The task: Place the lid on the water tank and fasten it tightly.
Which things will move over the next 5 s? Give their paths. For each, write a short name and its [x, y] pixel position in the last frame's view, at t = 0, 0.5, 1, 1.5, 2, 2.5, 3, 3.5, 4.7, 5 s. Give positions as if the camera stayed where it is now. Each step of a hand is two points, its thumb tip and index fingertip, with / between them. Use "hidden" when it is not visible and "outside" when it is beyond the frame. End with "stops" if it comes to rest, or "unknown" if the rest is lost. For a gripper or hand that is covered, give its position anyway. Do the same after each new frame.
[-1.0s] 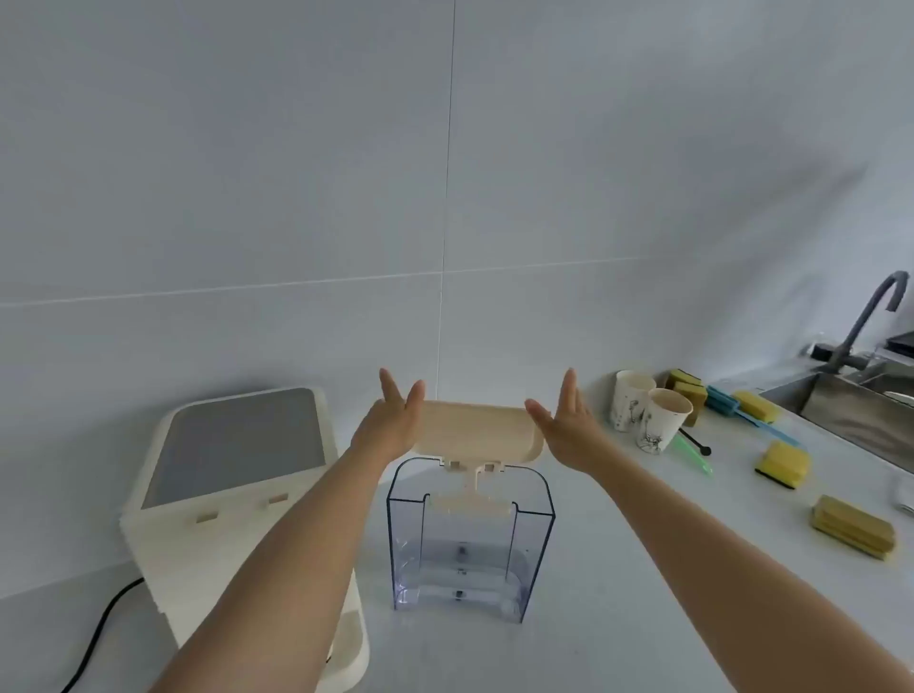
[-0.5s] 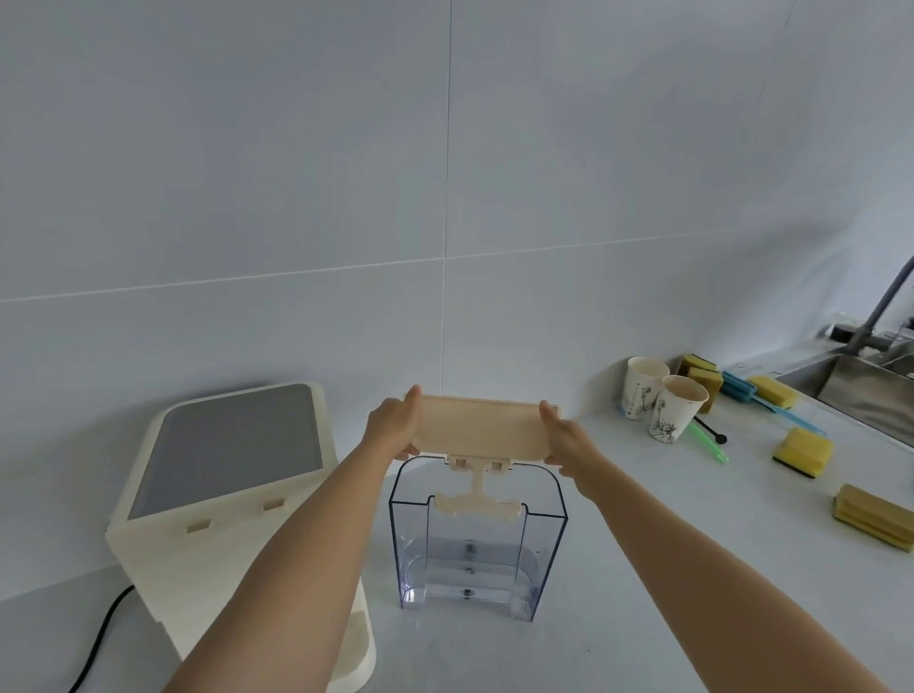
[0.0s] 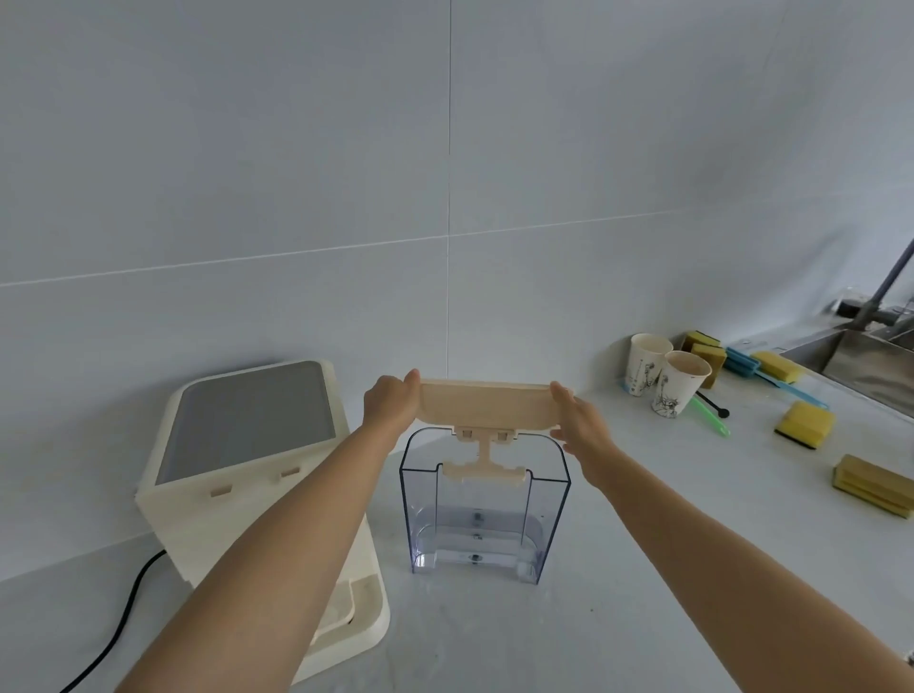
clear plastic water tank: [481, 514] [481, 514] [481, 514] [481, 514] [481, 516] [477, 524] [466, 555] [456, 559] [478, 537] [487, 532]
cream water tank lid: [487, 404] [488, 437] [486, 452] [487, 451] [482, 449] [478, 454] [467, 469] [461, 467] [480, 468] [481, 465]
left hand: [410, 372]/[413, 398] [398, 430]/[408, 458] [396, 463]/[408, 486] [425, 460]/[391, 484] [443, 448]/[413, 482] [432, 430]/[402, 438] [433, 423]/[440, 429] [458, 437]/[421, 410] [474, 511]/[439, 480] [456, 502]/[433, 461]
right hand: [553, 383]/[543, 406] [566, 432]/[564, 425] [563, 464]/[566, 448] [553, 421]/[577, 412] [522, 435]/[525, 447] [515, 457]/[536, 469] [465, 487]/[501, 501] [481, 421]/[499, 420] [486, 430]/[487, 421] [509, 444]/[514, 427]

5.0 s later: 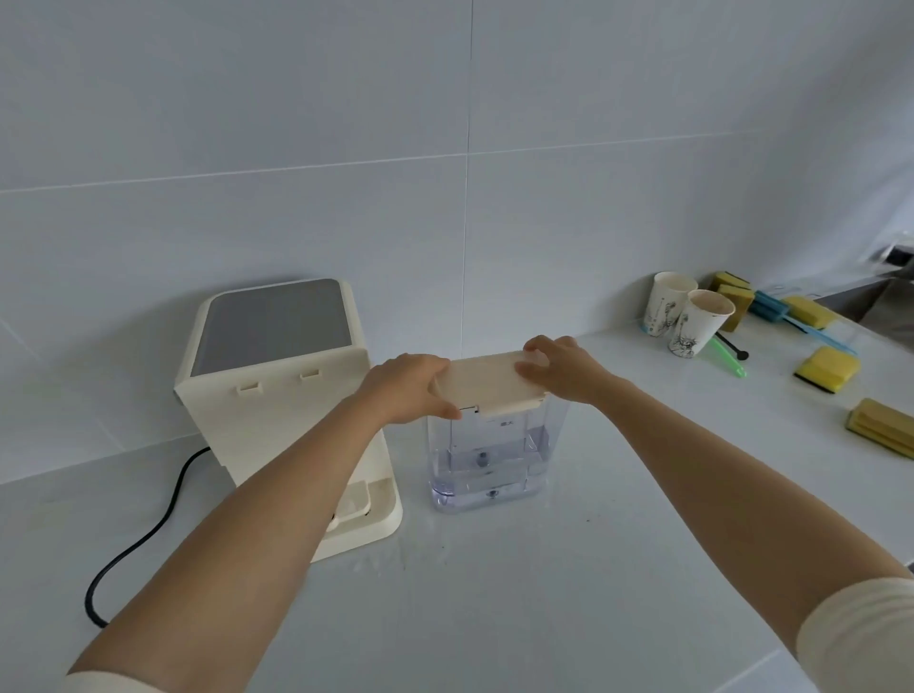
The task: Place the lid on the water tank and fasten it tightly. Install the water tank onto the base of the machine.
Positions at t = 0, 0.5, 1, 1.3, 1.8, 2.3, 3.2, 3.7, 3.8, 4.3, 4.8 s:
clear plastic water tank: [493, 446] [492, 448] [493, 443] [493, 443] [489, 436] [383, 420] [279, 449] [283, 464] [285, 470] stops
cream water tank lid: [488, 380] [490, 381] [498, 379] [498, 378] [495, 361] [374, 323] [278, 354] [284, 375] [286, 380] stops
left hand: [463, 410]/[444, 376] [451, 405]/[441, 348] [464, 442]/[435, 391] [463, 443]/[439, 395] [458, 435]/[433, 388] [346, 424]/[316, 375] [232, 451]/[228, 410] [239, 470]/[225, 429] [243, 474]/[226, 431] [246, 480]/[234, 433] [249, 480]/[235, 431]
right hand: [517, 363]/[523, 350] [535, 386]/[531, 364] [525, 442]/[561, 373] [524, 439]/[539, 386] [527, 427]/[543, 378] [430, 390]/[423, 345] [324, 423]/[327, 373] [324, 443]/[325, 389] [326, 448]/[327, 394] [330, 454]/[330, 400] [328, 454]/[328, 403]

